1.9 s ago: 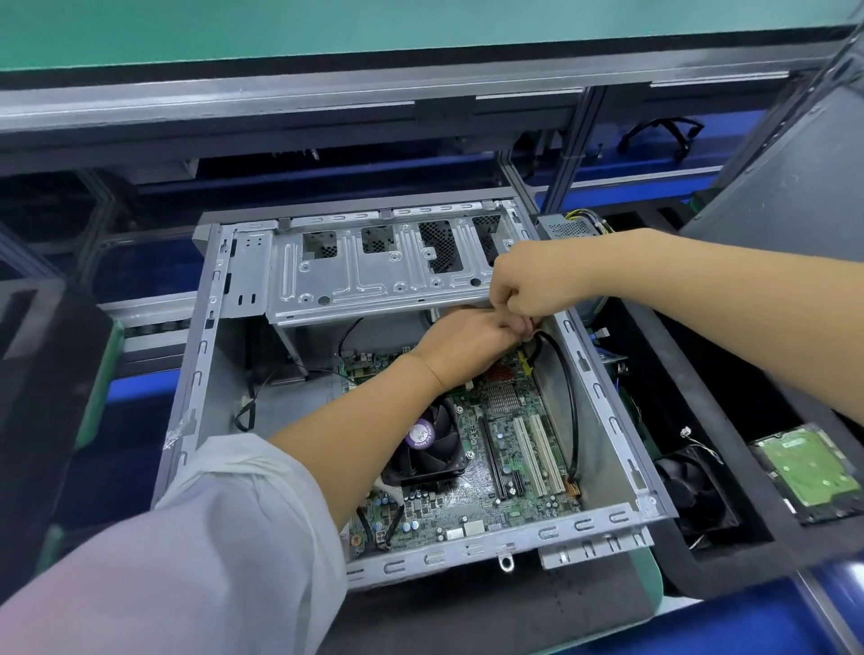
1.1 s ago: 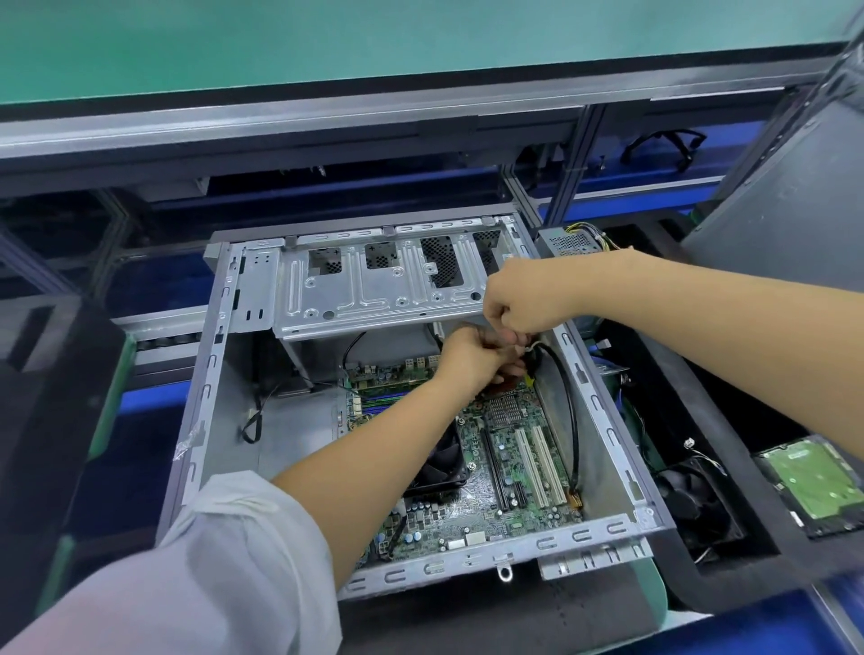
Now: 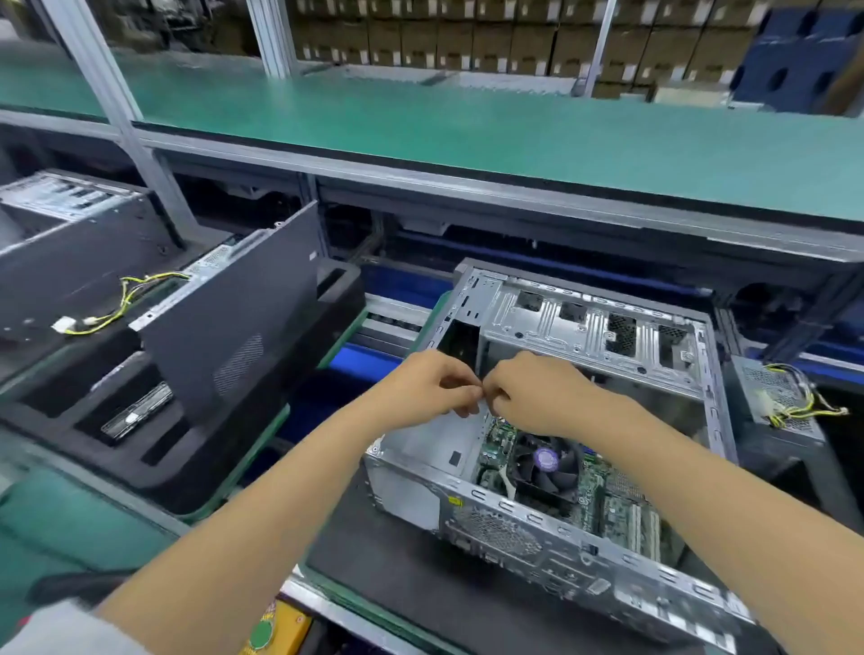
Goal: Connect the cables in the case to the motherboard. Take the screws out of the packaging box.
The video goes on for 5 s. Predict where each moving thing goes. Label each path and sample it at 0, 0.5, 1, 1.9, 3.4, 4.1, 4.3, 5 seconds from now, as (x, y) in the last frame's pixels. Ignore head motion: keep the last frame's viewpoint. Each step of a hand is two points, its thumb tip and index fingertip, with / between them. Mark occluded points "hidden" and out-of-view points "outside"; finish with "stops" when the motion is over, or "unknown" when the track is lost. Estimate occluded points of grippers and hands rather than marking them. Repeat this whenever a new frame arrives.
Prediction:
clear plastic clamshell screw box: hidden hidden hidden (741, 527) (840, 486) outside outside outside
left hand: (478, 389)/(484, 396) (345, 411)/(355, 419) (720, 508)/(734, 506) (749, 504)/(761, 498) (859, 473)/(838, 460) (863, 478)/outside outside/(863, 494) outside
right hand: (493, 389)/(483, 401) (340, 420)/(361, 433) (728, 519)/(730, 534) (756, 570)/(732, 553) outside outside outside outside

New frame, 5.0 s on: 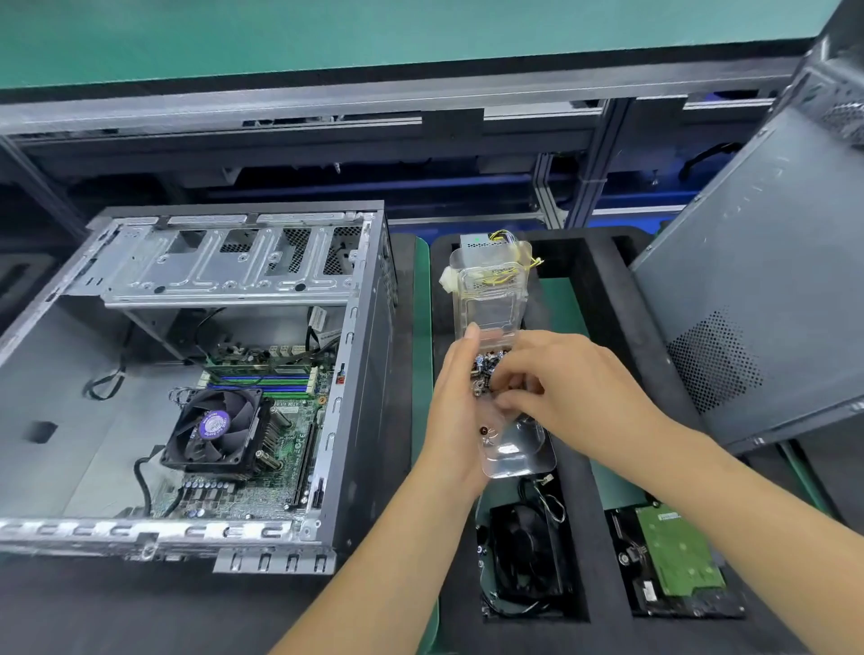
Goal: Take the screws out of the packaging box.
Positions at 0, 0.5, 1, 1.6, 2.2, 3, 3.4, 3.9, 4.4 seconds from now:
clear plastic clamshell screw box: (502, 367) (502, 369) (499, 367) (499, 369) (499, 367) (491, 362) (492, 351) (497, 347) (490, 350)
left hand: (490, 331)/(516, 344) (490, 336)/(513, 355) (477, 335)/(507, 347) (480, 333)/(507, 355) (481, 336)/(498, 359) (471, 320)/(493, 337) (471, 320)/(490, 322) (475, 314)/(496, 330) (467, 315)/(494, 329)
right hand: (494, 396)/(491, 392) (487, 389)/(486, 381) (476, 391)/(475, 389) (496, 382)/(473, 370) (482, 392)/(480, 397) (505, 345)/(498, 362) (484, 373)/(480, 370) (474, 372)/(475, 381) (478, 346)/(481, 361)

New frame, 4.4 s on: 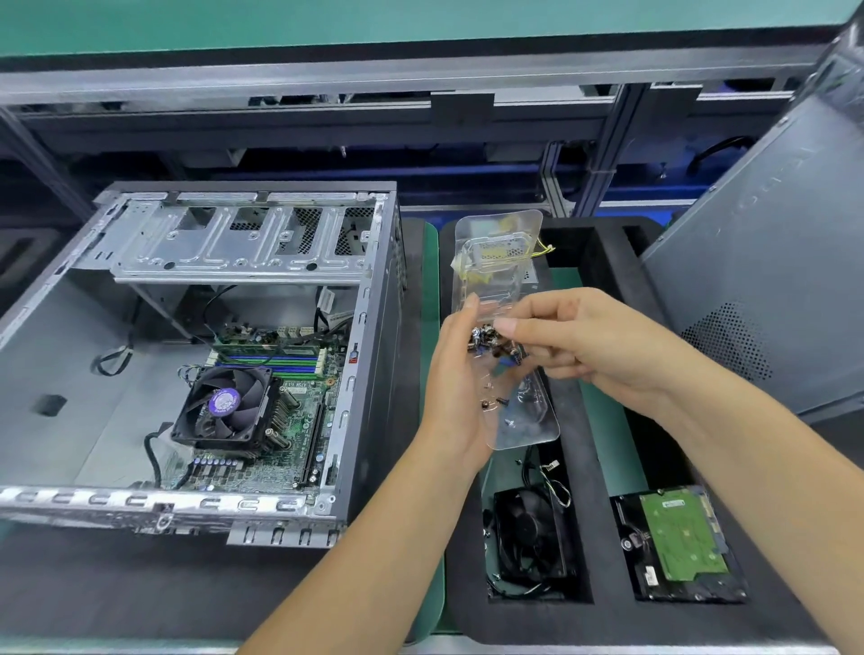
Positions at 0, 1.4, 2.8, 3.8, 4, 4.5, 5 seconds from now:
left hand: (483, 297)/(508, 313) (469, 297)/(490, 312) stops
right hand: (494, 328)/(496, 343) (493, 344)/(484, 341) (528, 345)/(477, 332) (503, 301)/(508, 314) (504, 316)/(501, 314) (485, 357)/(488, 359) (478, 378)/(486, 382)

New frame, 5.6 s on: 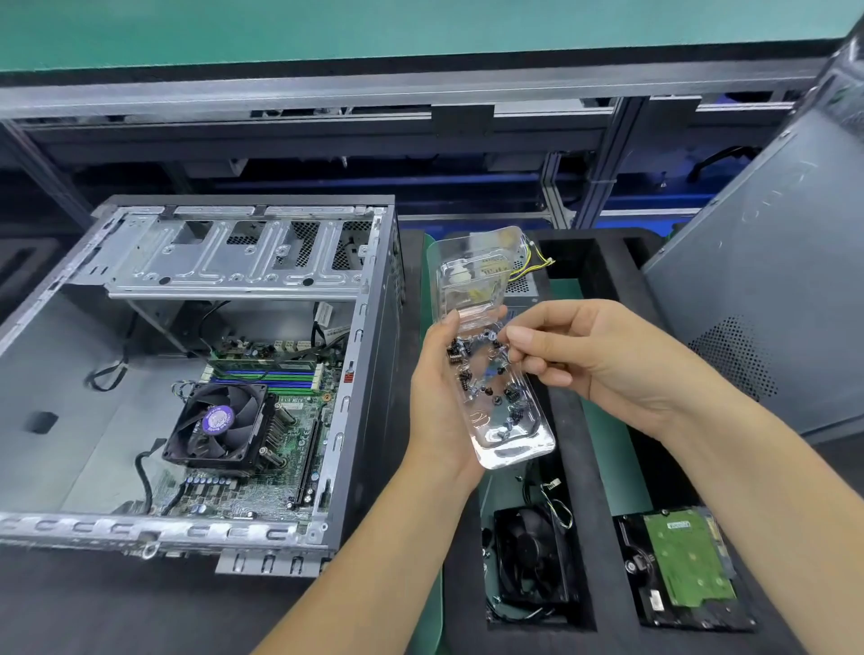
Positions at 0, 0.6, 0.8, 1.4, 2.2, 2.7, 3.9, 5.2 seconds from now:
clear plastic clamshell screw box: (490, 348) (496, 342) (500, 340) (497, 340) (498, 341) (500, 342) (500, 348) (510, 398)
left hand: (469, 315)/(492, 314) (472, 313)/(496, 315) (474, 309)/(494, 308) (473, 309)/(503, 308) (470, 309)/(500, 310) (471, 309)/(497, 309) (476, 317)/(512, 316) (441, 335)/(494, 331)
right hand: (511, 339)/(497, 344) (488, 367)/(482, 378) (497, 354)/(486, 360) (497, 375)/(508, 383) (487, 376)/(493, 381) (512, 326)/(516, 355) (521, 348)/(505, 357) (549, 344)/(523, 345)

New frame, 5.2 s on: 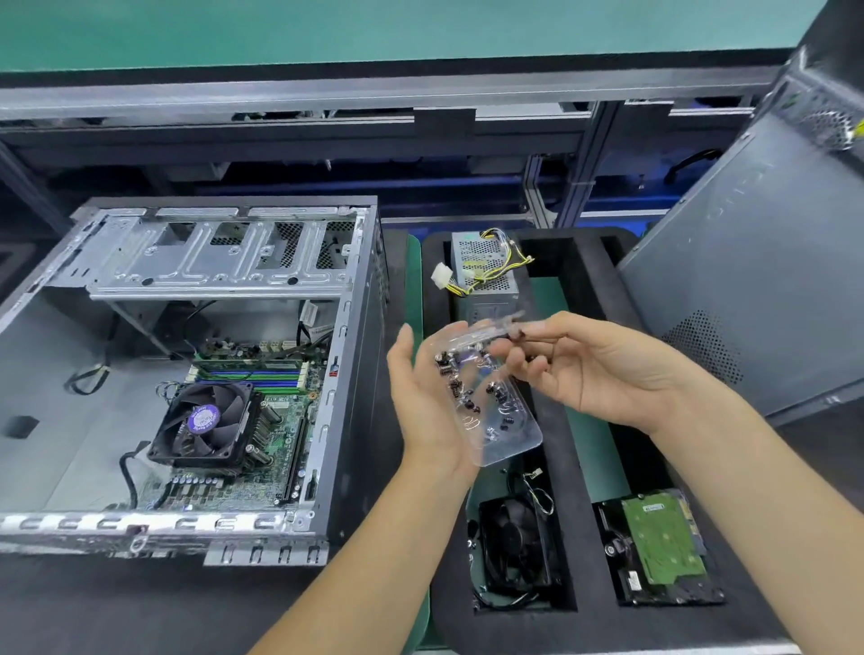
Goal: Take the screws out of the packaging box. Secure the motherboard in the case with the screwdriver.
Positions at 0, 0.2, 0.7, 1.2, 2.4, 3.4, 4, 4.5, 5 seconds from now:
left hand: (422, 329)/(473, 325) (464, 358)/(473, 337) (467, 382)/(469, 344) (428, 379)/(425, 365) (457, 391)/(490, 382) outside outside outside outside
right hand: (522, 334)/(499, 336) (543, 330)/(515, 354) (479, 396)/(517, 409) (491, 400)/(517, 404) (479, 407)/(473, 424) outside outside outside outside

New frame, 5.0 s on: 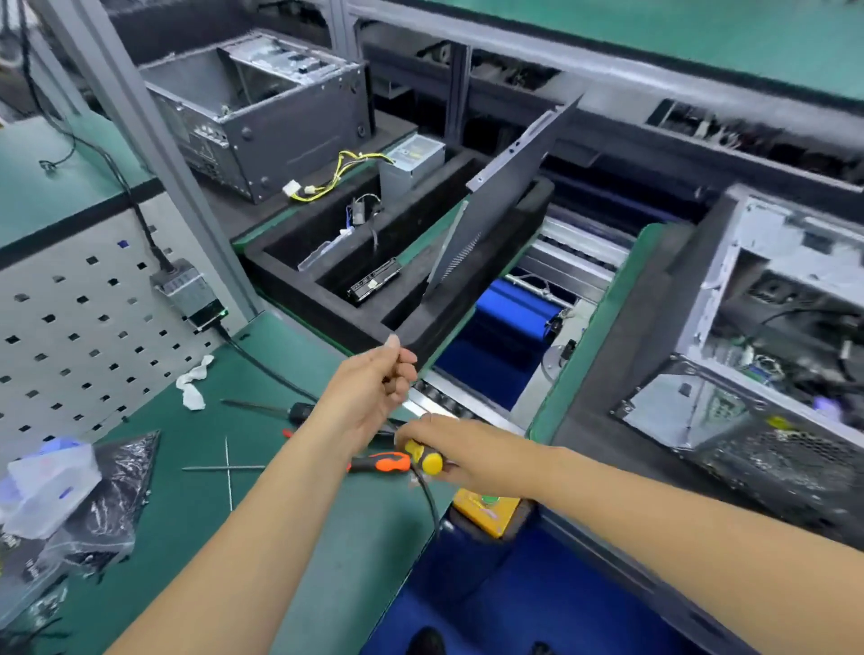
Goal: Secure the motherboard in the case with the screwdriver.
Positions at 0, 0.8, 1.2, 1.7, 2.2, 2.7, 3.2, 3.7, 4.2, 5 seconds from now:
yellow and black screwdriver: (423, 456) outside outside outside outside outside outside outside outside outside
left hand: (396, 339)/(413, 360) (839, 285)/(853, 292) (829, 302)/(850, 306) (832, 300)/(848, 309) (833, 299)/(853, 307) (821, 294)/(832, 310) (738, 331)/(744, 338) (719, 365)/(744, 375) (721, 373)/(745, 380) (724, 374)/(741, 382)
right hand: (423, 463)/(402, 442) outside outside outside outside outside (853, 297)/outside (801, 317)/(816, 322) (791, 320)/(808, 326) (793, 318)/(809, 326)

